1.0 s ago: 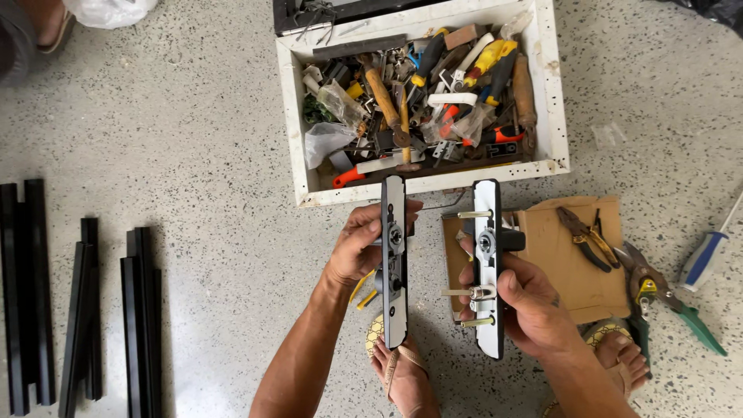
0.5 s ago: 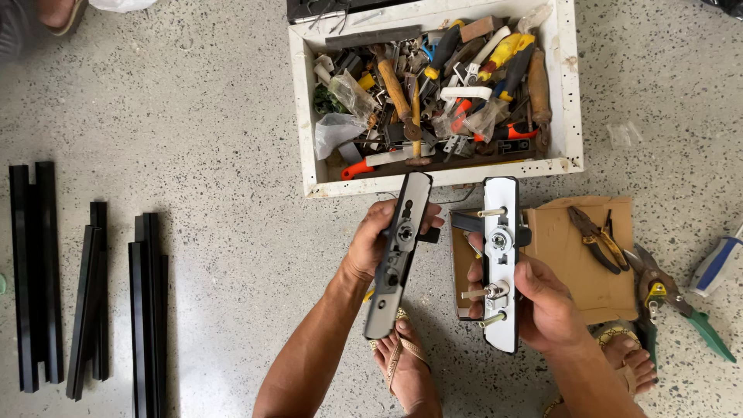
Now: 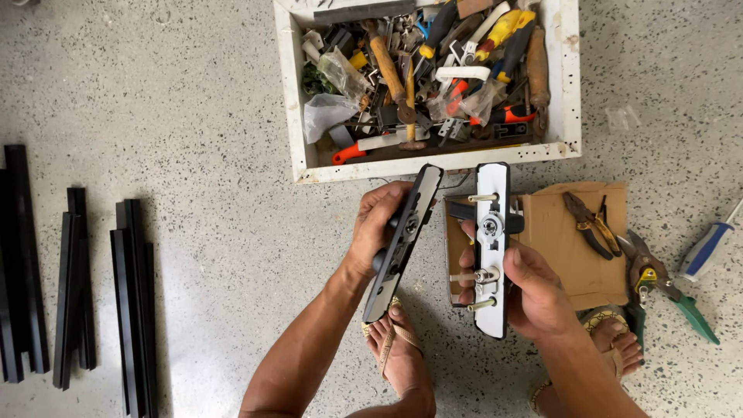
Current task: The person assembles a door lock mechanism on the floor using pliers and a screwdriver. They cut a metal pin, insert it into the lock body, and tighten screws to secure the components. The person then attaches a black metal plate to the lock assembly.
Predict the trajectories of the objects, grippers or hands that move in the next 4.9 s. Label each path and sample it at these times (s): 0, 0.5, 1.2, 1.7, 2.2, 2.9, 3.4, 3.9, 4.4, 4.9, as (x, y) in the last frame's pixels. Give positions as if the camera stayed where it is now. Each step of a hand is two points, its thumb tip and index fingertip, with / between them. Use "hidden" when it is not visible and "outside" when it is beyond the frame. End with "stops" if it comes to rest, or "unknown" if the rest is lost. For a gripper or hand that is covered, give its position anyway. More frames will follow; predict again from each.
door handle plate with thumb turn: (402, 243) (405, 239) (404, 244) (388, 268) (422, 271) (453, 187) (466, 219) (454, 230) (439, 226) (439, 226)
door handle plate with posts and key cylinder: (491, 251) (480, 252) (498, 239) (499, 236) (555, 203) (581, 237) (623, 253) (584, 270) (542, 272) (510, 269)
left hand: (398, 191)/(425, 198) (394, 187)/(422, 193) (400, 200)/(401, 206) (412, 227)/(418, 206) (429, 208)/(447, 253) (447, 194)/(451, 196) (460, 228)/(467, 229) (442, 237)/(432, 229) (461, 233)/(461, 207) (495, 298)/(501, 272)
right hand: (515, 251)/(470, 228) (487, 263)/(465, 231) (516, 250)/(487, 221) (516, 245)/(488, 222) (577, 214)/(547, 191) (608, 227)/(570, 215) (694, 251)/(610, 240) (638, 250)/(577, 257) (577, 252)/(530, 257) (532, 284)/(524, 276)

